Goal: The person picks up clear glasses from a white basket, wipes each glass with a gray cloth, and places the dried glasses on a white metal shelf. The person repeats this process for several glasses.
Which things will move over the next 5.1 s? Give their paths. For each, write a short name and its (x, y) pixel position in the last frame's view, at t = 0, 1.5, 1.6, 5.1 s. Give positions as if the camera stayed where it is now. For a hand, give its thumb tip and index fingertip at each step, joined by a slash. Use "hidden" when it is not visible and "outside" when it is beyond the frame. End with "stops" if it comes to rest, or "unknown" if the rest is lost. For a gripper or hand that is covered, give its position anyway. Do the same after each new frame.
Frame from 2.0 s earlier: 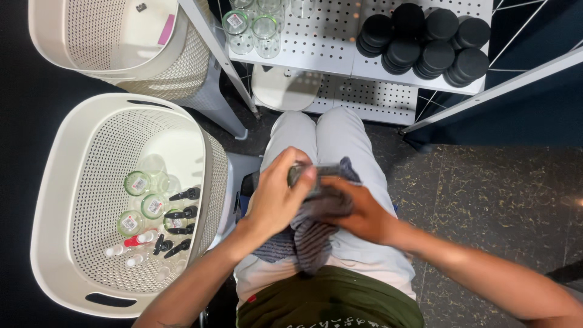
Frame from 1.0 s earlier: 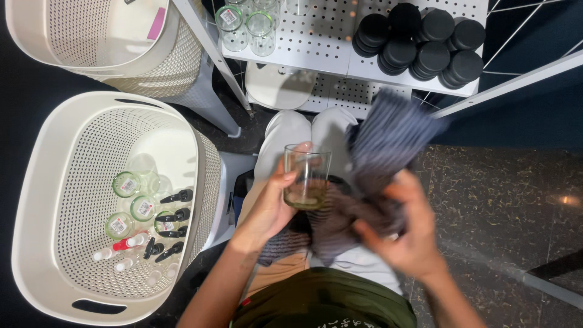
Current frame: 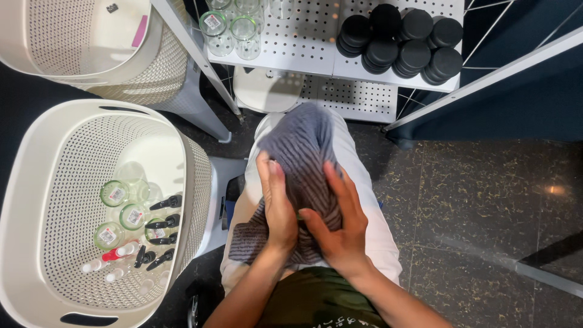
gray striped cloth: (299, 178) (315, 160) (311, 167) hidden
left hand: (280, 169)/(272, 149) (343, 184)/(317, 144) (354, 194)/(313, 142) unknown
right hand: (306, 212)/(327, 172) (351, 211)/(376, 167) (362, 210)/(368, 160) unknown

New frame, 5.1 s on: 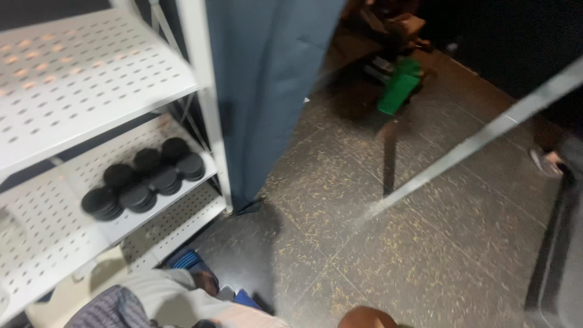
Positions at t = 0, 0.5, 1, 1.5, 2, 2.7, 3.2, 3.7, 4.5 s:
clear drinking glass: hidden hidden outside outside outside outside outside (24, 300) (24, 252)

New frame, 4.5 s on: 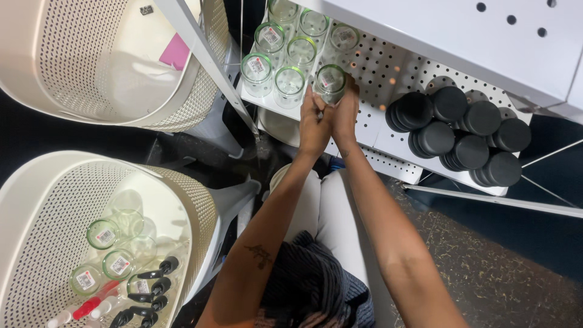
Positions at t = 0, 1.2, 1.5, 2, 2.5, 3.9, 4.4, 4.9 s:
gray striped cloth: (308, 284) (308, 284) (308, 284) (308, 284) (308, 284) (324, 294) (317, 293) (309, 303)
clear drinking glass: (330, 84) (331, 73) stops
clear drinking glass: (109, 227) (109, 227) (109, 227) (109, 227) (107, 233) (258, 311) (297, 311) outside
left hand: (330, 108)/(308, 89) (336, 99)/(311, 90) (331, 104)/(313, 98) (160, 256)/(125, 195) (109, 247)/(98, 230) (240, 304)/(262, 291) (311, 318)/(304, 267) outside
right hand: (311, 98)/(341, 76) (334, 100)/(345, 68) (320, 97)/(348, 82) (148, 219)/(135, 185) (137, 230)/(102, 230) (308, 310)/(305, 278) outside/(349, 314) outside

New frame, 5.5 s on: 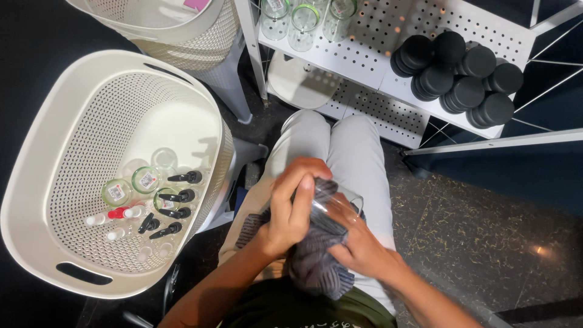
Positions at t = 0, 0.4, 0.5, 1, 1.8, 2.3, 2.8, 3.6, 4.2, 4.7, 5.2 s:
gray striped cloth: (314, 251) (331, 244) (338, 253) (307, 244) (307, 238) (308, 247) (328, 231) (309, 227) (325, 206) (341, 229) (331, 229)
clear drinking glass: (332, 204) (332, 193) (330, 198) (321, 195) (323, 186) (316, 192) (320, 186) (302, 161) (306, 151) (334, 174) (324, 166)
left hand: (308, 181)/(328, 182) (343, 204)/(334, 174) (347, 221)/(334, 174) (325, 177)/(325, 167) (317, 163)/(306, 163) (302, 169)/(317, 173) (334, 208)/(334, 166) (276, 157)/(300, 138) (286, 161)/(304, 146) (358, 226)/(326, 181) (351, 190)/(307, 155)
right hand: (328, 242)/(316, 212) (332, 232)/(330, 202) (336, 236)/(334, 206) (317, 220)/(306, 207) (335, 202)/(318, 196) (313, 227)/(304, 210) (345, 226)/(333, 193) (323, 210)/(341, 166) (329, 194)/(337, 167) (338, 191)/(339, 179) (346, 191)/(341, 191)

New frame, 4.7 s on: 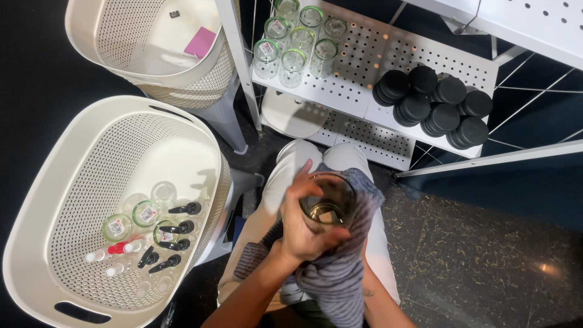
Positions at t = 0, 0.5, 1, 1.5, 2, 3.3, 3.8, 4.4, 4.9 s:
gray striped cloth: (339, 255) (329, 255) (308, 232) stops
clear drinking glass: (326, 200) (317, 194) (302, 144) (314, 104) (317, 86) (317, 77) (311, 80) stops
left hand: (351, 249)/(320, 208) (344, 215)/(301, 184) (316, 165)/(290, 132) (320, 121)/(299, 93) (321, 104)/(299, 93) (319, 99)/(280, 87) (316, 106)/(282, 104) (121, 200)/(123, 187) (155, 225)/(154, 223)
right hand: (333, 216)/(334, 205) (340, 216)/(336, 217) (335, 228)/(335, 192) (320, 126)/(324, 99) (313, 105)/(322, 88) (305, 91)/(326, 77) (310, 110)/(330, 89) (139, 215)/(126, 209) (148, 235)/(143, 213)

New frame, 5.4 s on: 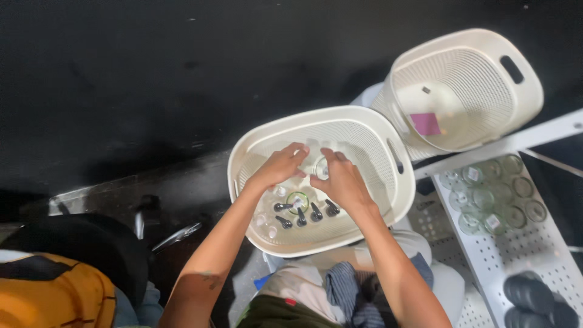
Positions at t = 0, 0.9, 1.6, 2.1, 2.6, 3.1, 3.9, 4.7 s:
gray striped cloth: (364, 292) (365, 304) (419, 301) (365, 309) (373, 319) (368, 308) (360, 303) (360, 321)
clear drinking glass: (323, 169) (415, 260) (437, 291) outside outside outside (458, 323) outside
left hand: (313, 158)/(311, 155) (423, 254)/(425, 250) (457, 296)/(455, 295) outside outside outside/(477, 323) outside/(467, 320) outside
right hand: (310, 186)/(324, 160) (422, 318)/(434, 301) outside outside outside outside/(424, 326) outside/(418, 315) outside

